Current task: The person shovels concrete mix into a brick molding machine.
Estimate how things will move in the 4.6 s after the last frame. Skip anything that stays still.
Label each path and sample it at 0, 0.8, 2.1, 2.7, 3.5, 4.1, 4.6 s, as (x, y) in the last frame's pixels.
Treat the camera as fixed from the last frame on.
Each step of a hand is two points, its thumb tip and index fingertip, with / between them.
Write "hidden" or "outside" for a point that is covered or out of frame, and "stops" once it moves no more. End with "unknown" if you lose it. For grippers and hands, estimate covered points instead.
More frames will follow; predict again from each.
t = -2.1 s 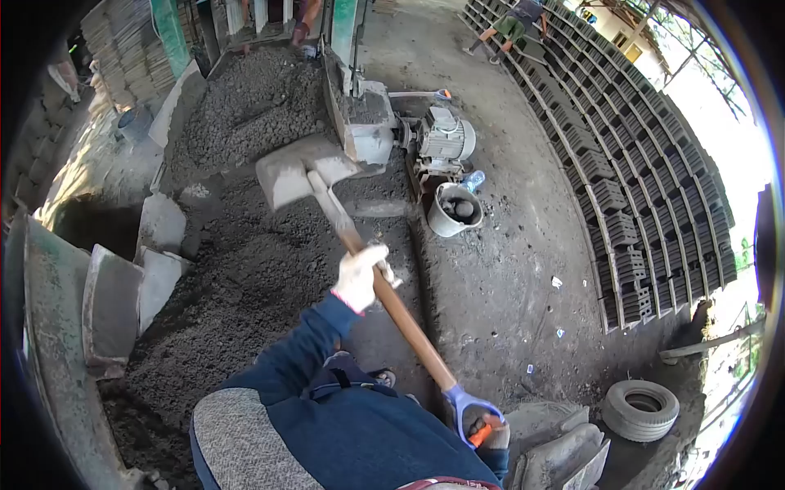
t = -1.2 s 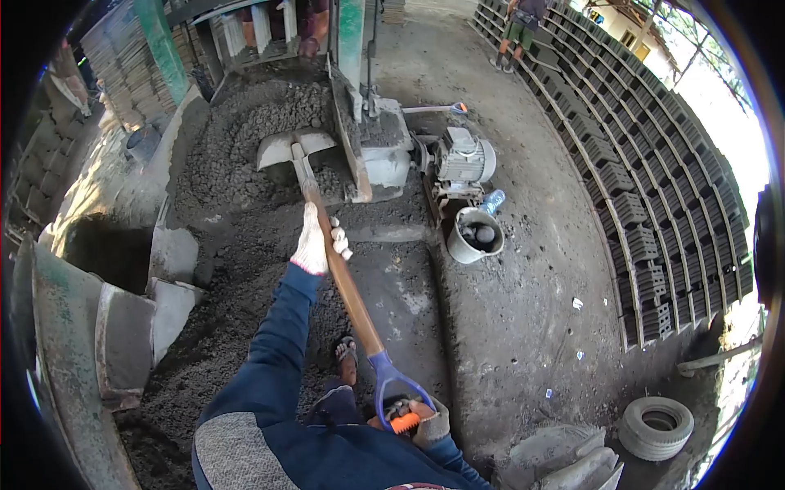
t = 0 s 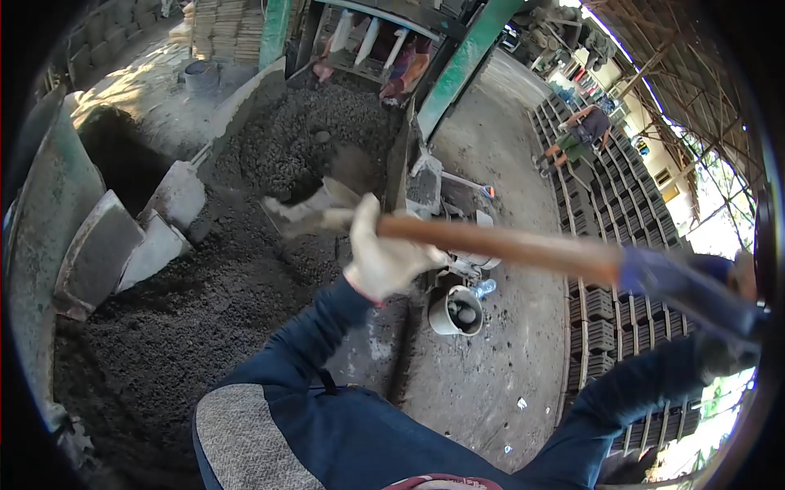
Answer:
shovel with wooden shaft and blue handle: (423, 233) (389, 203) (356, 217) (350, 399) (284, 379) (235, 405) (288, 435)
left hand: (370, 197)/(421, 218) (381, 158)/(377, 167) (377, 206)/(385, 215) (288, 428)/(302, 423) (295, 366)/(299, 370) (221, 393)/(228, 395) (290, 421)/(298, 422)

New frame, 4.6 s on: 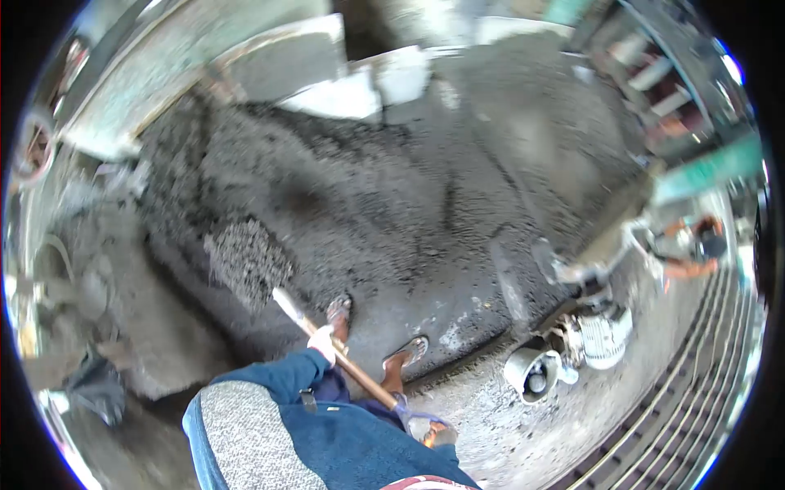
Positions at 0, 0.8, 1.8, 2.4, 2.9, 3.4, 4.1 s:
shovel with wooden shaft and blue handle: (314, 334) (613, 277) (206, 253) (276, 291) (364, 333) (634, 299) (379, 312)
left hand: (330, 326)/(335, 333) (624, 284)/(611, 288) (210, 234)/(210, 240) (281, 277)/(283, 283) (382, 325)/(382, 342) (639, 289)/(624, 298) (379, 269)/(380, 288)
right hand: (426, 425)/(426, 427) (515, 442)/(527, 445) (270, 303)/(273, 307) (388, 349)/(393, 344) (444, 443)/(433, 445) (501, 475)/(504, 482) (462, 442)/(472, 442)

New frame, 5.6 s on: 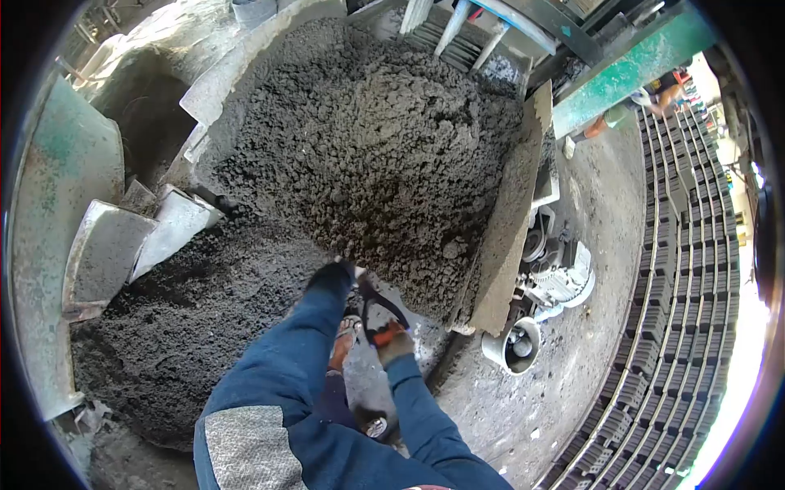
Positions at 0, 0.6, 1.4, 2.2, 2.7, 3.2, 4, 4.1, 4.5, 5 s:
shovel with wooden shaft and blue handle: (361, 279) (400, 364) (447, 377) (370, 424) (367, 376) (374, 447) (448, 357) (429, 330) (436, 368) (399, 435)
left hand: (365, 248)/(366, 251) (386, 321)/(387, 327) (455, 373)/(453, 378) (366, 405)/(373, 412) (410, 416)/(406, 418) (383, 434)/(386, 442) (450, 362)/(448, 367) (430, 318)/(427, 322) (441, 364)/(442, 370) (394, 418)/(400, 423)
right hand: (382, 326)/(382, 321) (435, 445)/(442, 436) (495, 427)/(497, 424) (456, 471)/(457, 468) (438, 448)/(438, 450) (481, 465)/(481, 465) (471, 413)/(475, 408) (449, 367)/(453, 364) (467, 418)/(471, 414) (485, 487)/(486, 488)

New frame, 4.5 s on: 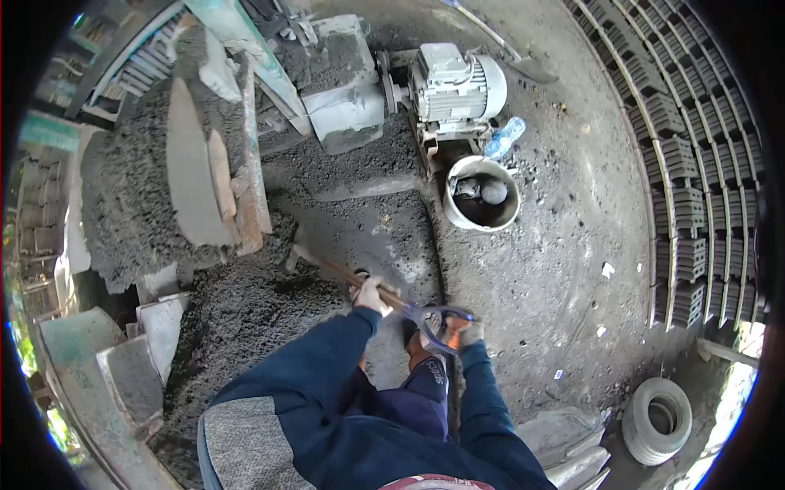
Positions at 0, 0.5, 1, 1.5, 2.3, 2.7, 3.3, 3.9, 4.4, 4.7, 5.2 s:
shovel with wooden shaft and blue handle: (365, 287) (391, 376) (289, 370) (310, 419) (347, 432) (325, 403) (356, 381) (307, 441) (317, 437) (332, 420) (246, 363)
left hand: (378, 277)/(381, 283) (378, 360)/(391, 361) (264, 380)/(273, 383) (287, 398)/(295, 397) (301, 388)/(305, 390) (285, 396)/(288, 399) (302, 408)/(308, 405) (270, 444)/(269, 443) (277, 455)/(295, 457) (341, 478)/(348, 481) (233, 406)/(236, 404)
right hand: (448, 318)/(451, 311) (547, 385)/(549, 386) (487, 389)/(486, 392) (455, 395)/(460, 380) (438, 448)/(453, 431) outside/(422, 486) unknown

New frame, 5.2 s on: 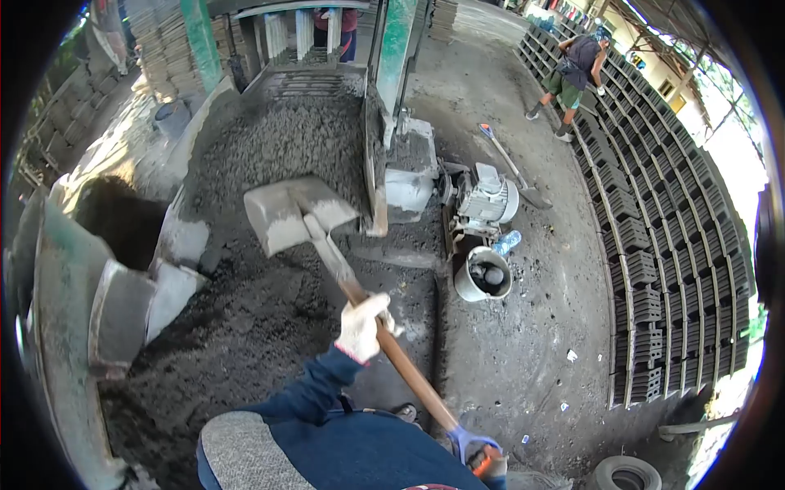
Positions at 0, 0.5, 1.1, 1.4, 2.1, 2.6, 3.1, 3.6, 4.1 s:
shovel with wooden shaft and blue handle: (357, 298) (324, 208) (347, 310) (372, 388) (369, 382) (329, 292) (338, 229) (380, 312) (278, 176)
left hand: (381, 296)/(379, 299) (332, 188)/(332, 191) (366, 327)/(362, 333) (399, 411)/(392, 412) (361, 381)/(391, 394) (316, 235)/(340, 257) (331, 169)/(351, 197) (333, 267)/(411, 290) (269, 147)/(286, 155)
right hand: (489, 441)/(476, 446) (424, 379)/(415, 384) (450, 463)/(445, 462) outside outside (384, 455)/(379, 452) (482, 427)/(485, 411) unknown

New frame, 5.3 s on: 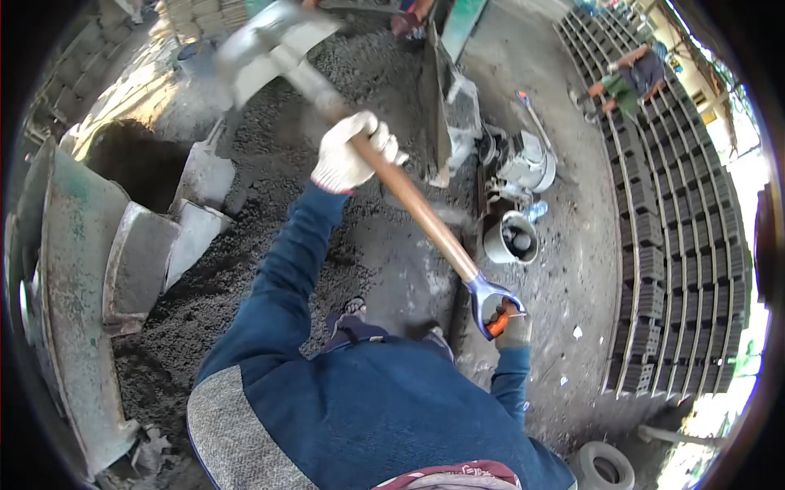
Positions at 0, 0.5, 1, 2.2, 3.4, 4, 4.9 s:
shovel with wooden shaft and blue handle: (365, 147) (360, 342) (367, 327) (347, 355) (238, 385) (275, 367) (363, 250)
left hand: (362, 116)/(369, 130) (319, 324)/(328, 332) (371, 315)/(376, 315) (357, 344)/(362, 347) (228, 363)/(231, 363) (261, 356)/(267, 359) (400, 245)/(400, 251)
right hand: (506, 302)/(506, 302) (494, 323)/(498, 314) (496, 338)/(497, 329) (480, 373)/(478, 371) (351, 359)/(346, 358) (393, 330)/(398, 334) (480, 314)/(478, 316)

